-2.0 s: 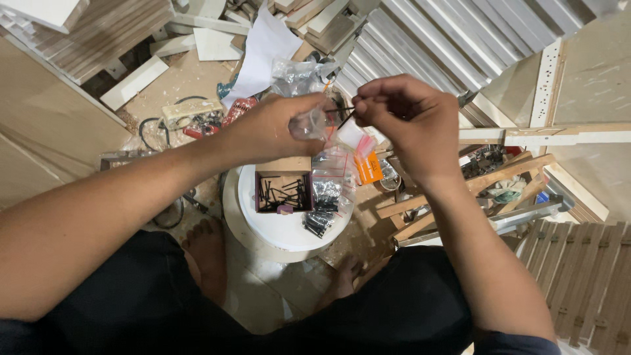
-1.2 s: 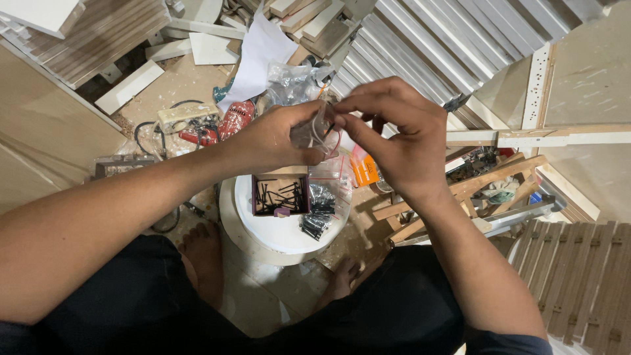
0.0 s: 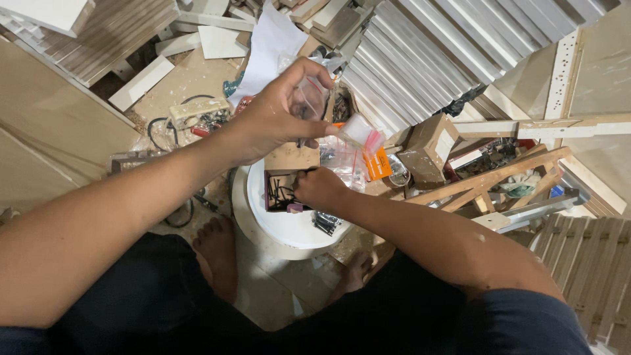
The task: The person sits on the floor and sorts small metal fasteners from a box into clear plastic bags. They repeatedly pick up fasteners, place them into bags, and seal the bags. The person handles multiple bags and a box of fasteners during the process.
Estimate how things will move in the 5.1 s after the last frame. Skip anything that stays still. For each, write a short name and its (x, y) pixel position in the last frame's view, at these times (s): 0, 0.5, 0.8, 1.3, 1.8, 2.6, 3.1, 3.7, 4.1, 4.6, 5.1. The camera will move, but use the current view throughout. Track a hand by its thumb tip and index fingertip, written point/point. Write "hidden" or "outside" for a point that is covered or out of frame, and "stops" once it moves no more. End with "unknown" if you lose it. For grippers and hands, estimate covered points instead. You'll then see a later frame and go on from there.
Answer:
clear zip bag with red strip: (308, 103) (304, 117) (300, 118) (296, 111) (328, 129) (325, 129) (325, 130) (296, 135) (306, 115) (296, 107) (315, 113)
bunch of black screws: hidden hidden hidden (344, 120) (355, 108) (350, 112) (342, 119) hidden hidden hidden hidden
left hand: (337, 132)/(329, 90) (331, 135)/(334, 108) (323, 136)/(330, 109) (309, 133)/(319, 107) (344, 152)/(359, 123) (338, 152)/(355, 126) (343, 154)/(354, 122) (318, 130)/(315, 120) (331, 137)/(331, 112) (320, 133)/(322, 102) (325, 142)/(330, 115)
right hand: (309, 191)/(305, 191) (300, 189)/(302, 190) (295, 195)/(299, 188) (349, 110)/(344, 101) (346, 116)/(349, 103) (339, 114)/(344, 100) (342, 121)/(348, 98) (301, 182)/(300, 182) (298, 189)/(298, 191) (302, 156)/(311, 154) (334, 98)/(333, 88)

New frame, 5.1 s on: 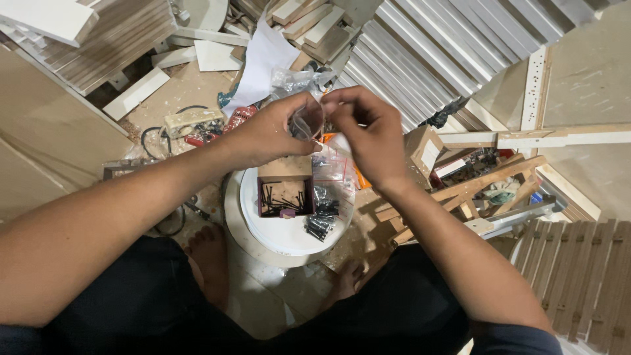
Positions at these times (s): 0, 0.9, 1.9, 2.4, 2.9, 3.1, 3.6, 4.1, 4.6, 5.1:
clear zip bag with red strip: (307, 120) (287, 118) (301, 135) (304, 136) (303, 133) (296, 134) (319, 123) (350, 80) stops
left hand: (316, 147)/(321, 122) (302, 140)/(308, 115) (313, 157)/(322, 132) (315, 160)/(326, 132) (314, 159)/(328, 129) (312, 147)/(327, 118) (316, 122)/(344, 111) (339, 116)/(335, 67) (337, 110)/(355, 98) (338, 99)/(350, 105)
right hand: (324, 105)/(322, 96) (287, 198)/(290, 199) (328, 142)/(332, 136) (346, 106)/(337, 91) (329, 102)/(329, 83) (328, 108)/(325, 87) (341, 106)/(345, 94) (351, 103)/(349, 85) (360, 99)/(374, 80) (375, 85)/(380, 75)

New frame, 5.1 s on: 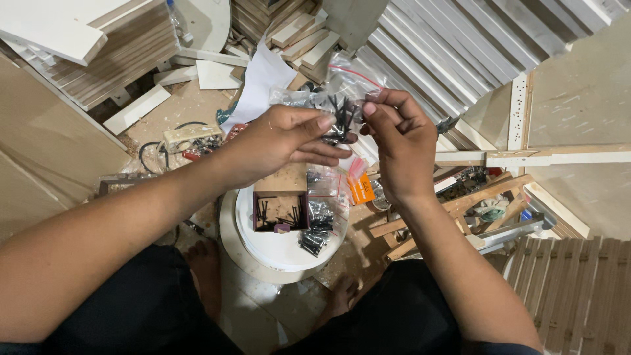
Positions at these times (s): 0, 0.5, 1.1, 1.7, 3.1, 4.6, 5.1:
clear zip bag with red strip: (345, 101) (340, 100) (334, 114) (326, 129) (325, 106) (343, 122) (336, 128)
left hand: (333, 119)/(344, 125) (321, 104)/(325, 111) (317, 99)/(319, 102) (311, 101)/(328, 95) (323, 120)/(323, 123) (310, 125)/(321, 115) (328, 123)/(345, 129)
right hand: (367, 107)/(372, 98) (346, 116)/(349, 110) (389, 103)/(364, 106) (327, 145)/(334, 125) (335, 122)/(331, 112) (357, 112)/(358, 105) (352, 128)/(359, 93)

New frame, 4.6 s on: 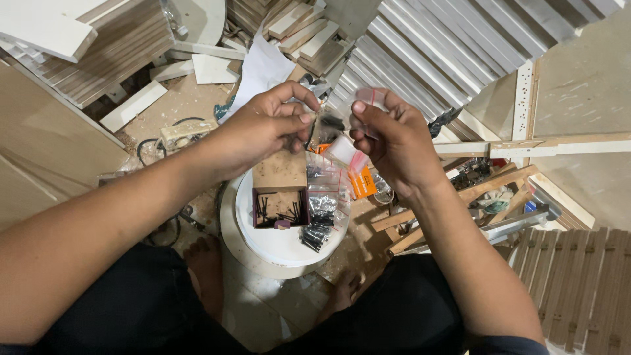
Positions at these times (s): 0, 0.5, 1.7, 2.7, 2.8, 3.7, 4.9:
clear zip bag with red strip: (340, 116) (332, 123) (316, 105) (315, 94) (318, 92) (317, 95) (301, 98)
left hand: (306, 121)/(317, 110) (324, 118)/(342, 124) (320, 116)/(322, 107) (327, 124)/(331, 98) (328, 119)/(334, 88) (320, 105)/(321, 102) (310, 104)/(308, 109)
right hand: (354, 106)/(355, 99) (349, 122)/(355, 86) (324, 129)/(325, 118) (343, 110)/(340, 93) (342, 111)/(343, 86) (353, 105)/(354, 88) (320, 132)/(329, 93)

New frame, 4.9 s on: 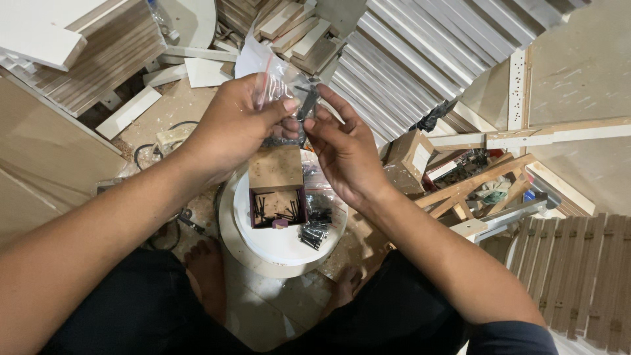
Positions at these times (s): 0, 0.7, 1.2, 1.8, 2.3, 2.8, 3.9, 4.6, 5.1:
clear zip bag with red strip: (289, 94) (285, 98) (282, 97) (297, 100) (299, 109) (305, 116) (302, 123) (306, 142) (308, 140)
left hand: (297, 100)/(296, 104) (289, 91)/(290, 86) (290, 90)/(283, 95) (294, 85)/(286, 100) (295, 102)/(288, 93) (312, 127)/(306, 104) (313, 130)/(306, 110) (308, 121)/(294, 122) (310, 123)/(310, 105)
right hand: (309, 127)/(317, 88) (307, 133)/(305, 99) (301, 132)/(303, 125) (306, 128)/(311, 103) (334, 110)/(320, 98) (326, 109)/(323, 111) (315, 118)/(314, 94) (313, 119)/(305, 105) (314, 121)/(316, 99)

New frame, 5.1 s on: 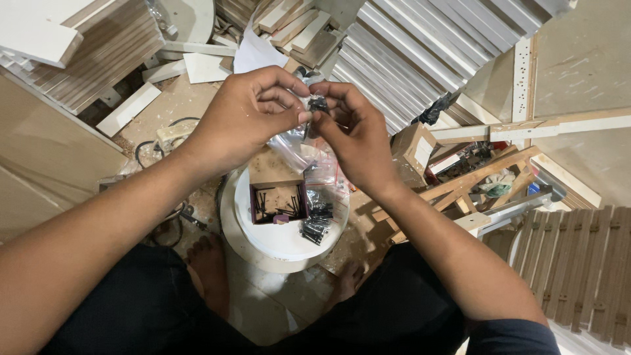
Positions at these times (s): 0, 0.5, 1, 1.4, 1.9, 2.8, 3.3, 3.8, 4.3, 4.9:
clear zip bag with red strip: (306, 133) (305, 127) (303, 126) (296, 121) (296, 127) (293, 120) (293, 123) (291, 106) (293, 108) (297, 104)
left hand: (308, 115)/(307, 96) (302, 123)/(309, 98) (300, 122)/(311, 95) (297, 122)/(298, 104) (303, 121)/(300, 111) (305, 123)/(308, 103) (308, 90)/(305, 89) (283, 63)/(281, 60) (285, 64)/(284, 54) (281, 55)/(272, 50)
right hand: (312, 114)/(314, 91) (304, 118)/(312, 85) (309, 113)/(315, 89) (308, 123)/(308, 86) (302, 119)/(302, 115) (316, 117)/(315, 109) (305, 122)/(303, 116) (305, 118)/(311, 81) (307, 111)/(306, 101) (321, 97)/(319, 94)

